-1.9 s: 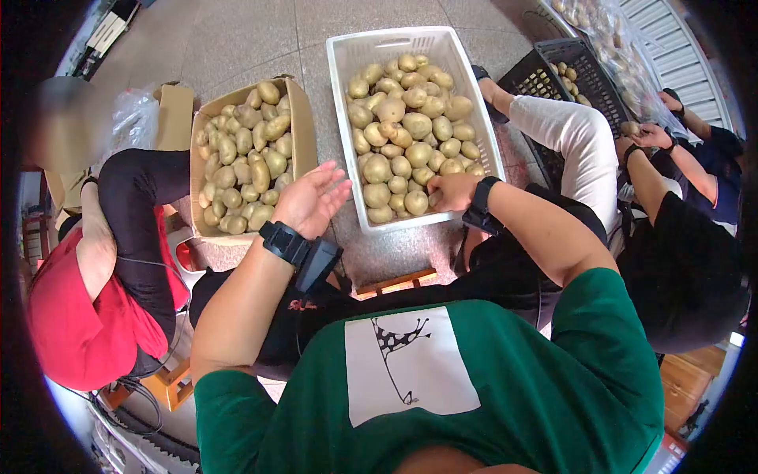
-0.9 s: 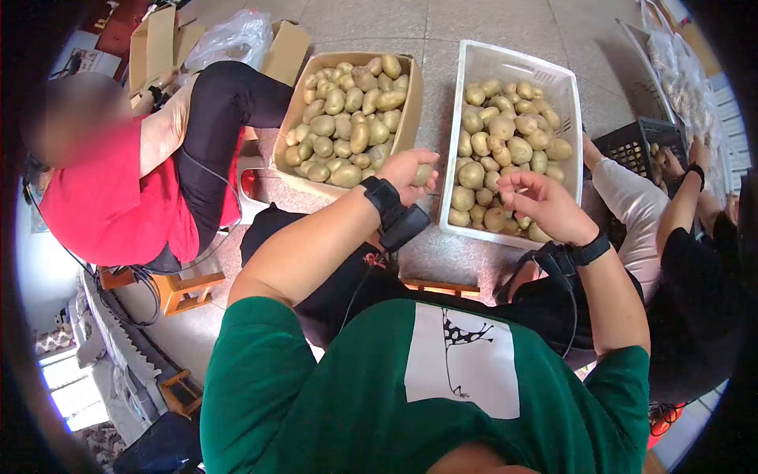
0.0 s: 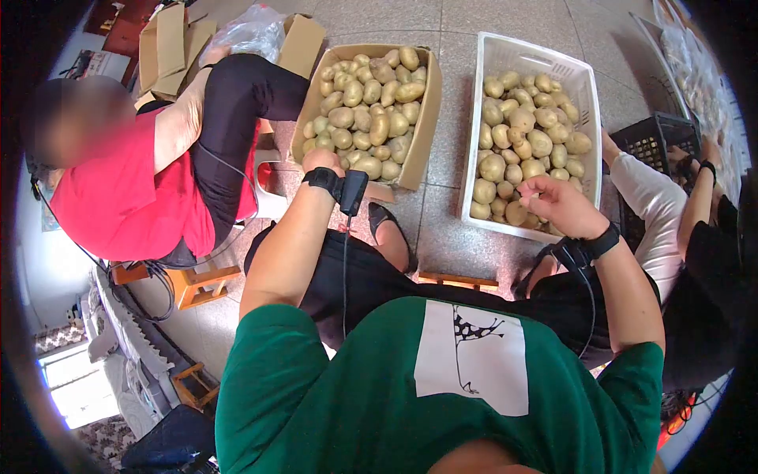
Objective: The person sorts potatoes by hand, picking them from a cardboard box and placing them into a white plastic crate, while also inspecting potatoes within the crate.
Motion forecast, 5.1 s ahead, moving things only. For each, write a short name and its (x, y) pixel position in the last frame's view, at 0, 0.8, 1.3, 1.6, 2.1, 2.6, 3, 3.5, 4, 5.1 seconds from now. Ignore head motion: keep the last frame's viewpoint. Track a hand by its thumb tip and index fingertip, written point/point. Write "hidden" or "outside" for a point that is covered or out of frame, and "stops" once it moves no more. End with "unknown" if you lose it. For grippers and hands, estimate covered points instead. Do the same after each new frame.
small yellow-brown potato: hidden hidden hidden hidden hidden (526, 191) (469, 181) (398, 151) hidden hidden
left hand: (323, 145)/(324, 143) (431, 146)/(436, 144) (461, 144)/(465, 144) (488, 147)/(490, 148) (500, 140)/(500, 142) (495, 165)/(499, 173) (479, 163)/(482, 167) (398, 145)/(402, 147) (357, 146)/(366, 143) (490, 165)/(502, 170)
right hand: (528, 203)/(529, 199) (542, 193)/(546, 184) (555, 203)/(563, 197) (553, 204)/(559, 193) (555, 221)/(557, 208) (530, 194)/(531, 198) (526, 197)/(523, 191) (515, 211)/(521, 203) (508, 219)/(517, 203) (526, 184)/(525, 176)

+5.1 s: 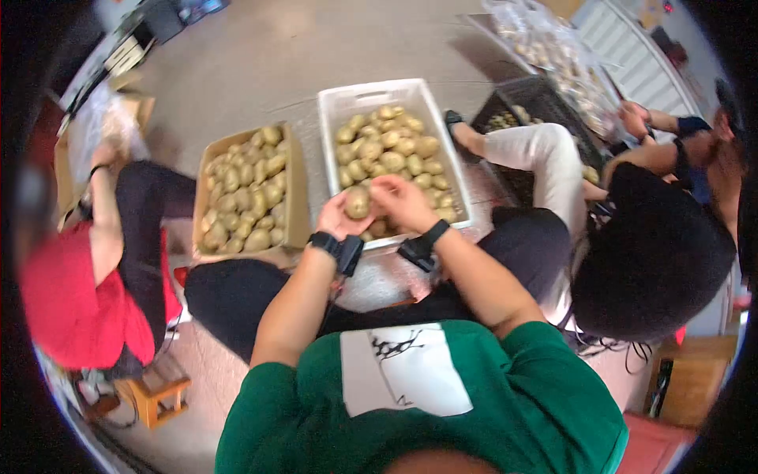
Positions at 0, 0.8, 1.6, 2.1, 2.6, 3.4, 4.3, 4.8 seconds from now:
round yellow-brown potato: (358, 203) (288, 216) (254, 204) hidden hidden hidden hidden hidden
left hand: (347, 193)/(359, 193) (276, 205)/(282, 203) (242, 206)/(249, 203) (245, 202)/(255, 196) (288, 192)/(295, 190) (329, 193)/(334, 190) stops
right hand: (375, 192)/(375, 187) (385, 227)/(389, 217) (383, 230)/(386, 225) (383, 229)/(386, 224) (383, 229)/(387, 225) (386, 201)/(391, 189) (357, 171)/(357, 150) (372, 180)/(365, 168)

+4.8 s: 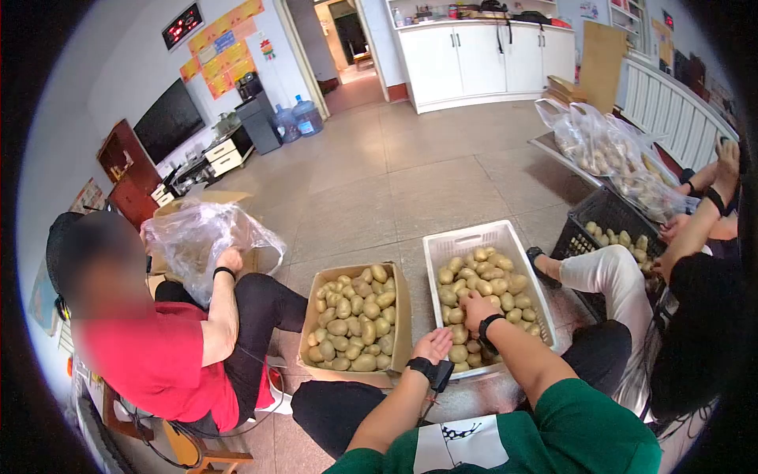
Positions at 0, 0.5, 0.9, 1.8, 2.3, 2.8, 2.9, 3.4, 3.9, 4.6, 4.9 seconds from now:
yellow-brown potato: hidden hidden (501, 331) (474, 333) (433, 339) (392, 338) (380, 328) hidden hidden hidden hidden
left hand: (437, 332)/(442, 330) (443, 337)/(446, 333) (445, 337)/(447, 333) (452, 335)/(461, 335) (429, 326)/(435, 327) (373, 329)/(379, 329) (364, 325)/(366, 324) (358, 327)/(354, 325) (338, 330)/(345, 325) (443, 333)/(450, 329) (444, 334)/(452, 331)
right hand: (472, 320)/(467, 309) (487, 334)/(484, 325) (505, 347)/(500, 333) (480, 337)/(481, 327) (460, 352)/(455, 342) (458, 356)/(456, 352) (460, 356)/(457, 352) (462, 358)/(461, 354) (477, 348)/(476, 341) (515, 328)/(523, 312) (514, 325)/(521, 308)

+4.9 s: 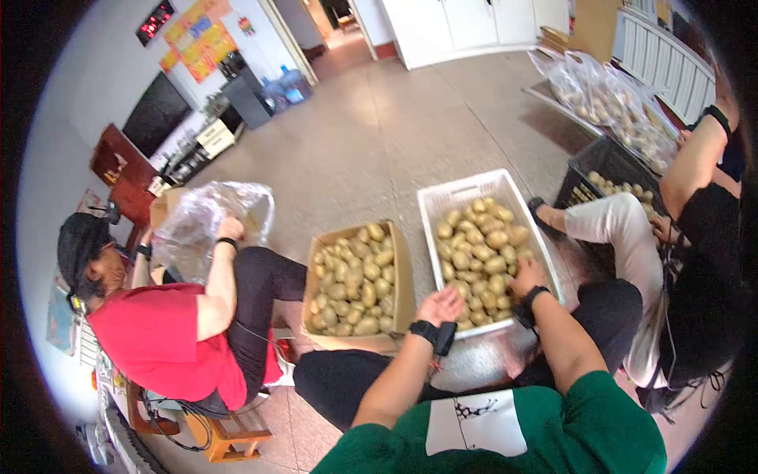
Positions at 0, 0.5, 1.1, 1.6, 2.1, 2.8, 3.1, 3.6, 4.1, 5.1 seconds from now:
small yellow-brown potato: hidden (517, 270) (482, 287) (428, 303) (404, 302) hidden hidden hidden hidden hidden
left hand: (444, 291)/(452, 287) (444, 292)/(453, 287) (445, 293)/(453, 289) (424, 286)/(428, 287) (385, 291)/(401, 295) (356, 308)/(363, 309) (348, 306)/(353, 303) (363, 300)/(357, 301) (364, 300)/(361, 300) (443, 290)/(449, 285)
right hand: (516, 279)/(523, 261) (523, 277)/(521, 268) (478, 292)/(480, 285) (472, 298)/(472, 294) (472, 306)/(473, 302) (472, 309)/(472, 306) (470, 310)/(472, 305) (474, 308)/(476, 304) (487, 294)/(490, 287) (482, 312)/(483, 299)

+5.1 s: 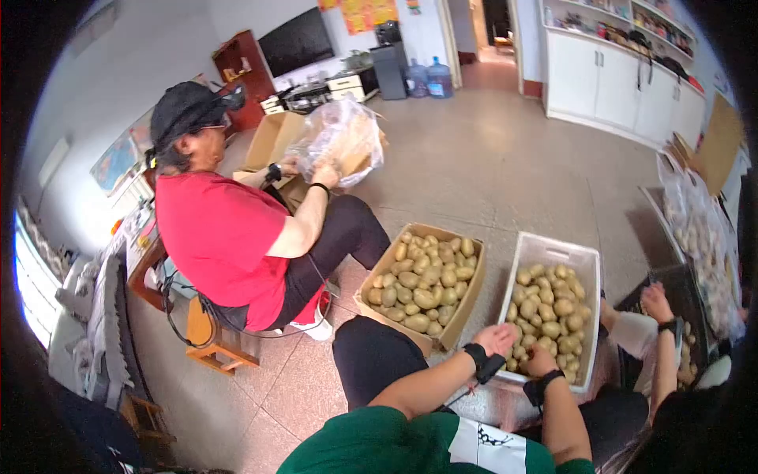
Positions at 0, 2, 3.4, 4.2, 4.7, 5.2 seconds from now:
left hand: (502, 326)/(509, 325) (419, 285)/(413, 291) (499, 320)/(503, 318) stops
right hand: (523, 362)/(528, 352) (525, 351)/(528, 349) (560, 349)/(579, 338) (564, 346)/(568, 342) (546, 364)/(555, 348) (540, 368)/(548, 353)

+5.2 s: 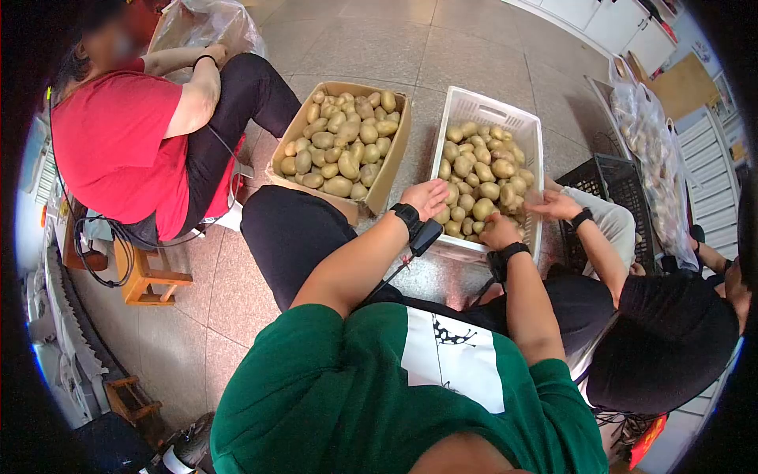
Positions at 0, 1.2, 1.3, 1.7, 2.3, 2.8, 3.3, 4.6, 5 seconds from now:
oval yellow-brown potato: hidden (427, 177) (410, 164) (323, 144) (324, 140) hidden hidden hidden hidden
yellow-brown potato: hidden hidden hidden hidden hidden hidden hidden (472, 198) (436, 185)
right hand: (484, 233)/(491, 217) (466, 207)/(465, 200) (466, 208)/(464, 201) (460, 208)/(459, 203) (459, 212)/(459, 208) (460, 214)/(462, 210) (470, 218)/(474, 214) (471, 203)/(476, 192) (469, 199)/(470, 190)

